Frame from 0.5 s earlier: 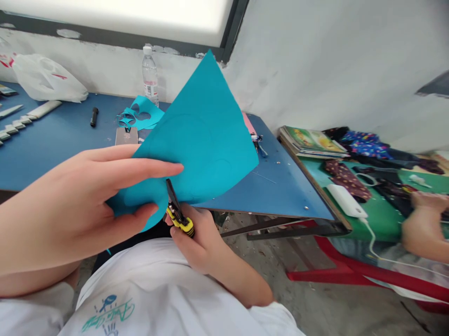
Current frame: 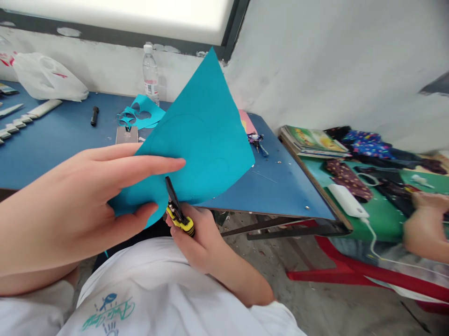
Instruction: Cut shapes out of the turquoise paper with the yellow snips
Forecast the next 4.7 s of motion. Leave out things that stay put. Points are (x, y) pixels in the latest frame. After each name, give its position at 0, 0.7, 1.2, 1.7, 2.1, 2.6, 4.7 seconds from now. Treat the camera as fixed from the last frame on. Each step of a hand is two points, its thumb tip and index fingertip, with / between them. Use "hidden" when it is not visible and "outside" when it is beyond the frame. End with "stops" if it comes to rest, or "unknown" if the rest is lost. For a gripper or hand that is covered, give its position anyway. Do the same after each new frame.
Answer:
large partly cut turquoise paper sheet: (194, 147) (195, 146) (193, 151) (195, 152) (194, 154) (192, 154) (190, 157)
yellow and black snips: (177, 211) (176, 211) (176, 212) (176, 212) (176, 213) (177, 213) (184, 196)
left hand: (146, 192)/(181, 170) (154, 196)/(189, 175) (143, 191)/(183, 170) (147, 199)/(181, 169) (158, 218)/(189, 170) (156, 211)/(189, 175) (139, 214)/(140, 213)
right hand: (170, 232)/(174, 229) (170, 231)/(177, 229) (169, 230)/(176, 229) (171, 229)/(176, 229) (170, 229)/(175, 229) (170, 231)/(176, 230) (176, 214)/(180, 216)

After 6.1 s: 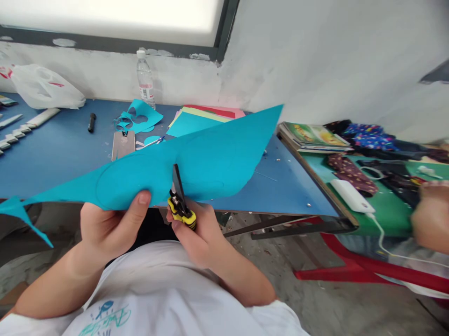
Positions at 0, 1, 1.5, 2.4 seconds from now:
large partly cut turquoise paper sheet: (168, 168) (164, 176) (162, 177) (160, 178)
left hand: (146, 196)/(144, 195) (140, 202)/(145, 202) (140, 203)/(143, 204) (139, 205)/(141, 211)

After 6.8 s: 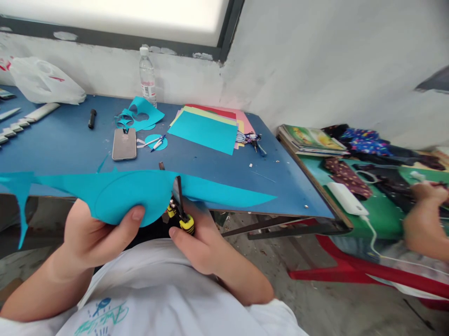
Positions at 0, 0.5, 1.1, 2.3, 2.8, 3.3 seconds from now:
left hand: (138, 212)/(146, 204) (136, 215)/(130, 202) (141, 214)/(145, 220) unknown
right hand: (168, 228)/(157, 211) (166, 230)/(161, 220) (165, 228)/(162, 220) (169, 225)/(164, 222) (168, 226)/(165, 218) (169, 226)/(158, 208)

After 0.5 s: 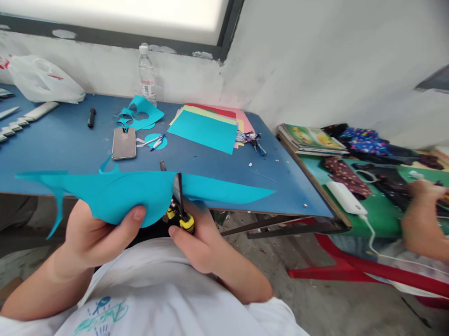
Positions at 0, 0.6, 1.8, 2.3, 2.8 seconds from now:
left hand: (136, 214)/(130, 201) (140, 213)/(144, 218) unknown
right hand: (166, 228)/(161, 219) (165, 226)/(162, 219) (169, 224)/(164, 221) (167, 225)/(165, 217) (168, 225)/(158, 206)

